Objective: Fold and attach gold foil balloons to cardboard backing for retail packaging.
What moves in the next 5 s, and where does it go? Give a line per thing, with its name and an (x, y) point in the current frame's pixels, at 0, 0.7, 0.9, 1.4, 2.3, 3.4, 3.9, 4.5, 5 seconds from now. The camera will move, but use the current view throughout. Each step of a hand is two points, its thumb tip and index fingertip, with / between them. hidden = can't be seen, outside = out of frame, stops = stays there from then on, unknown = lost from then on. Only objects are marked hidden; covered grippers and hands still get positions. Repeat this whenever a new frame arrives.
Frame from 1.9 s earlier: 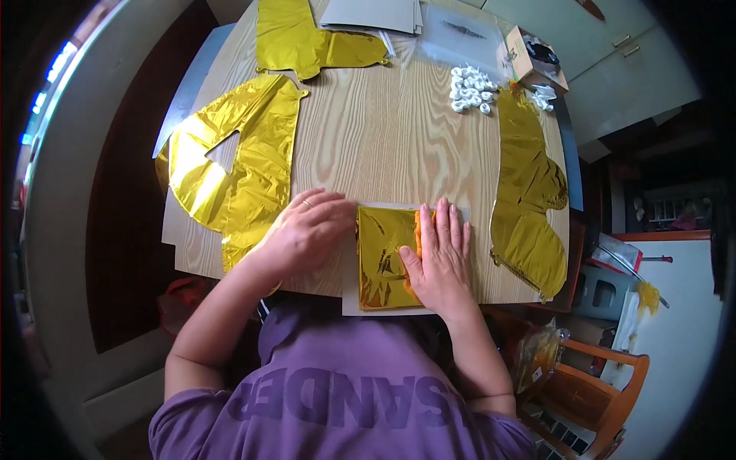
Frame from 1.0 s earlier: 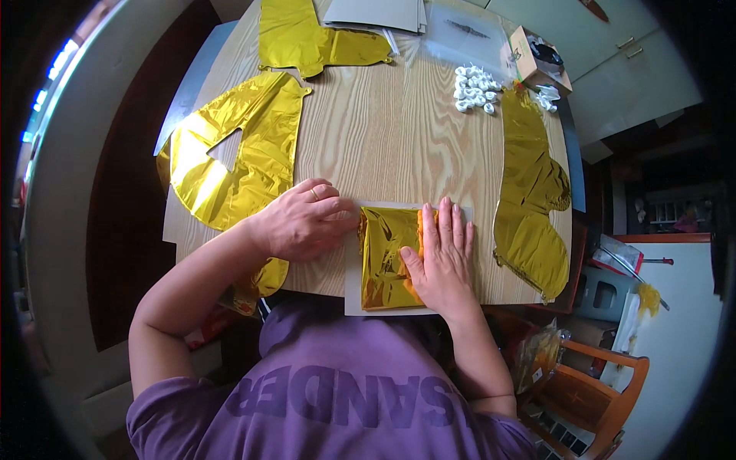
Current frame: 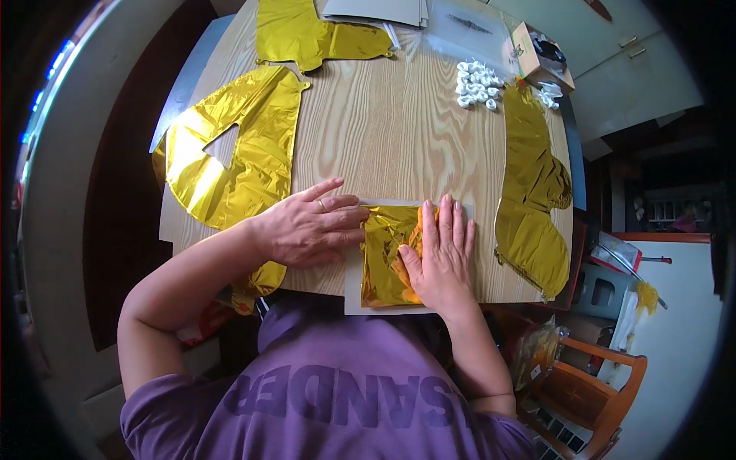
folded gold foil balloon with cardboard backing: (404, 256) (403, 256) (403, 257) (403, 257) (402, 256) (398, 255) (396, 240) (409, 242) (410, 239)
left hand: (333, 258)/(364, 231) (328, 254)/(360, 226) (329, 257)/(361, 228) (330, 262)/(362, 236) (347, 278)/(360, 228) (408, 287)/(375, 216) (401, 273)/(377, 204) (402, 279)/(376, 212) (403, 279)/(379, 217)

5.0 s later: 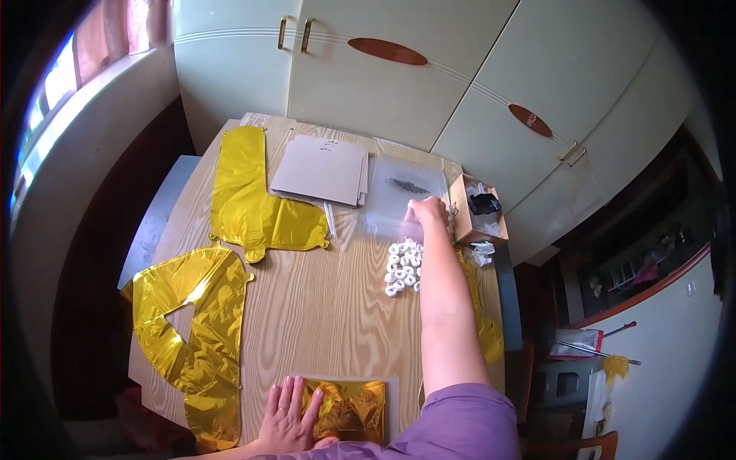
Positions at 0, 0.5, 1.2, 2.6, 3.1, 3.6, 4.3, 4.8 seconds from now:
folded gold foil balloon with cardboard backing: (343, 412) (339, 414) (336, 418) outside (328, 449) (326, 443) (322, 449) (327, 444)
clear plastic bag with printed warning: (403, 207) (392, 162) (315, 331) (284, 356) (299, 372) (317, 367) (320, 372) (313, 393)
left hand: (338, 441)/(315, 393) (335, 440)/(314, 390) (282, 355)/(299, 341) (289, 387)/(290, 383) (293, 404)/(299, 401) (305, 400)/(309, 395) (299, 396)/(301, 389) (310, 431)/(311, 426)
right hand: (412, 203)/(424, 206) (415, 161)/(420, 166) (336, 343)/(337, 337) outside (353, 457)/(351, 452) (343, 456)/(345, 450) outside (341, 456)/(342, 447)

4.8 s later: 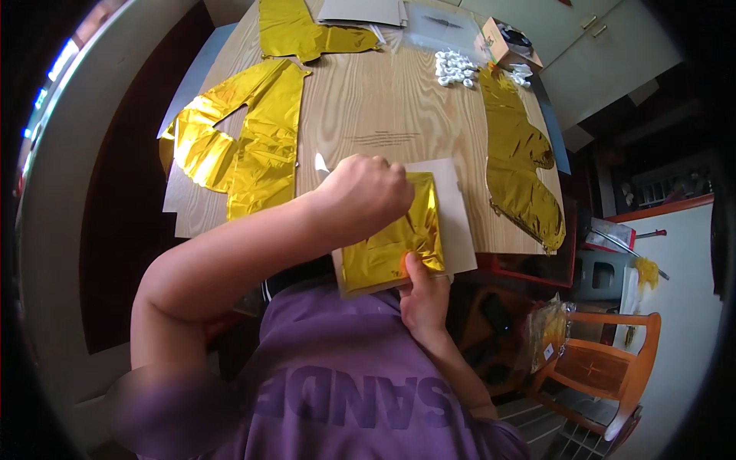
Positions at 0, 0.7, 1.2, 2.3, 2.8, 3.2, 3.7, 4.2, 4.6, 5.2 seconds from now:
folded gold foil balloon with cardboard backing: (398, 230) (370, 236) (365, 280) (367, 236) (374, 222) (379, 213) (372, 198) (369, 197) (368, 190) (375, 189)
clear plastic bag with printed warning: (383, 149) (366, 222) (367, 271) (367, 236) (374, 225) (379, 216) (372, 201) (370, 201) (370, 195) (376, 196)
left hand: (379, 208)/(380, 197) (339, 250)/(350, 233) (333, 270)/(344, 259) (334, 294)/(300, 233) (333, 284)/(318, 230) (329, 284)/(305, 223) (348, 260)/(362, 223) (329, 271)/(338, 244) (376, 255)/(377, 199) (377, 259)/(380, 221)
right hand: (412, 255)/(411, 246) (404, 259)/(396, 248) (442, 258)/(430, 251) (415, 299)/(407, 298) (421, 279)/(419, 273) (424, 265)/(424, 267) (425, 264)/(430, 236) (423, 260)/(428, 236) (423, 258)/(425, 236) (392, 47)/(399, 51)

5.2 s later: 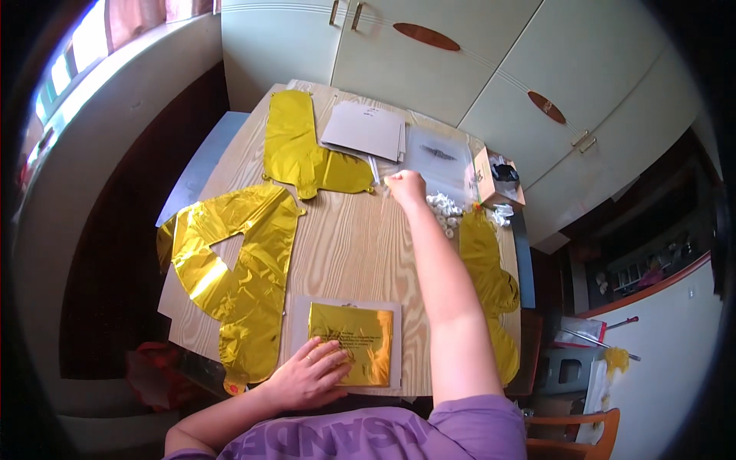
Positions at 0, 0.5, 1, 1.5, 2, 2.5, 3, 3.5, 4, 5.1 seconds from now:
thin clear plastic straw: (385, 191) (382, 208) (363, 390) hidden hidden hidden hidden hidden hidden hidden
thin adhesive liner strip: hidden hidden hidden hidden hidden (375, 400) (361, 412) (350, 398) hidden hidden
left hand: (344, 394)/(349, 367) (336, 392)/(341, 381) (334, 384)/(337, 378) (332, 386)/(338, 378) (351, 387)/(366, 379) (344, 389)/(367, 382) (347, 395)/(367, 381) (338, 403)/(340, 400) (188, 364)/(195, 370) (302, 391)/(311, 380)
right hand: (385, 178)/(392, 181) (384, 203)/(392, 207) (376, 403)/(385, 402) (391, 381)/(397, 365) (396, 392)/(401, 382) (388, 410)/(393, 407) (371, 433)/(374, 433) (369, 390)/(376, 386) (371, 385)/(378, 381) (391, 396)/(391, 391)

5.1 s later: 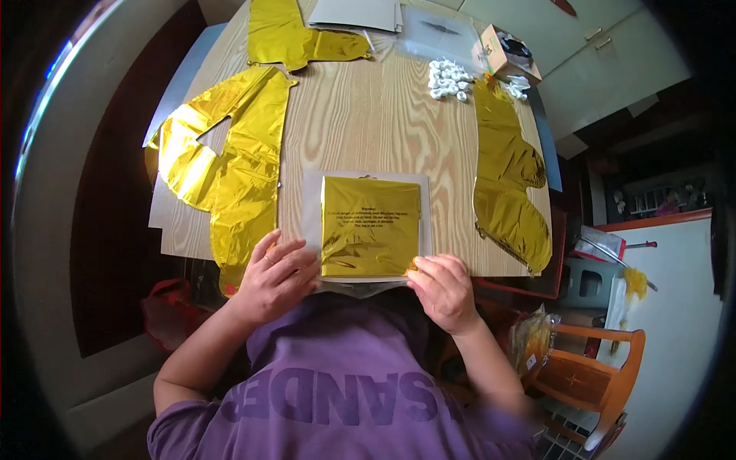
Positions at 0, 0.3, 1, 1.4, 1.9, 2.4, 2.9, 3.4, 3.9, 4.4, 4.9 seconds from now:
folded gold foil balloon with cardboard backing: (369, 227) (367, 228) (345, 242) (469, 298) hidden hidden hidden hidden hidden hidden hidden
clear plastic bag with printed warning: (369, 227) (367, 228) (345, 242) (469, 298) hidden hidden hidden hidden hidden hidden hidden
left hand: (310, 283)/(317, 265) (296, 273)/(303, 267) (324, 299)/(343, 282) (405, 339)/(439, 343) (331, 290)/(351, 283) (249, 255)/(230, 234) (260, 261)/(259, 239) (232, 293)/(236, 276) (229, 252)/(226, 251) (225, 208)/(220, 196) (233, 205)/(221, 131)
right hand: (414, 282)/(414, 273) (413, 266)/(428, 260) (443, 274)/(452, 272) (507, 279)/(500, 265) (544, 271)/(543, 268) (527, 265)/(529, 263) (368, 247)/(362, 234) (284, 241)/(277, 220) (256, 265)/(249, 250) (248, 281)/(238, 257) (264, 229)/(265, 198)

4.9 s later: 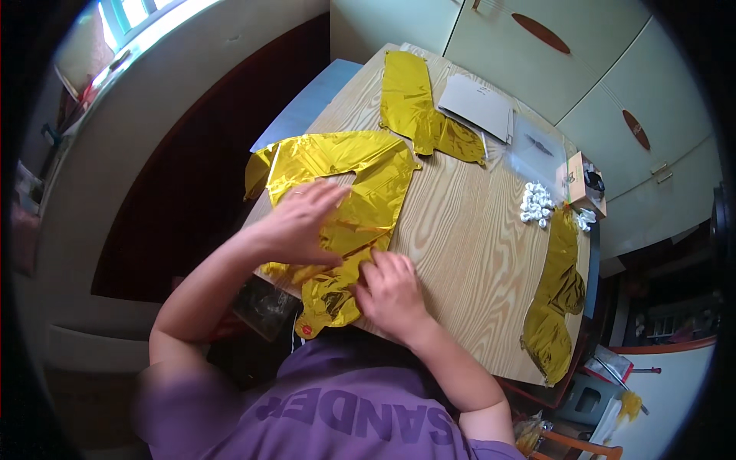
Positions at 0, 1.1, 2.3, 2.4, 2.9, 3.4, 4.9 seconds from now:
gold foil number 4 balloon: (359, 205) (353, 181) (147, 209) (241, 193) (464, 243) (476, 268) (476, 268)
gold foil number 3 balloon: (555, 296) (555, 296) (555, 296) (555, 296) (555, 296) (555, 296) (609, 414)
left hand: (334, 257)/(346, 185) (373, 203)/(366, 176) (158, 181)/(162, 184) (268, 210)/(269, 210) (429, 240)/(443, 204) (442, 278)/(463, 239) (539, 278)/(551, 238)
right hand: (354, 288)/(365, 262) (386, 208)/(396, 183) (374, 212)/(398, 165) (386, 217)/(407, 188) (493, 298)/(504, 278) (492, 316)/(493, 296) (634, 423)/(641, 412)

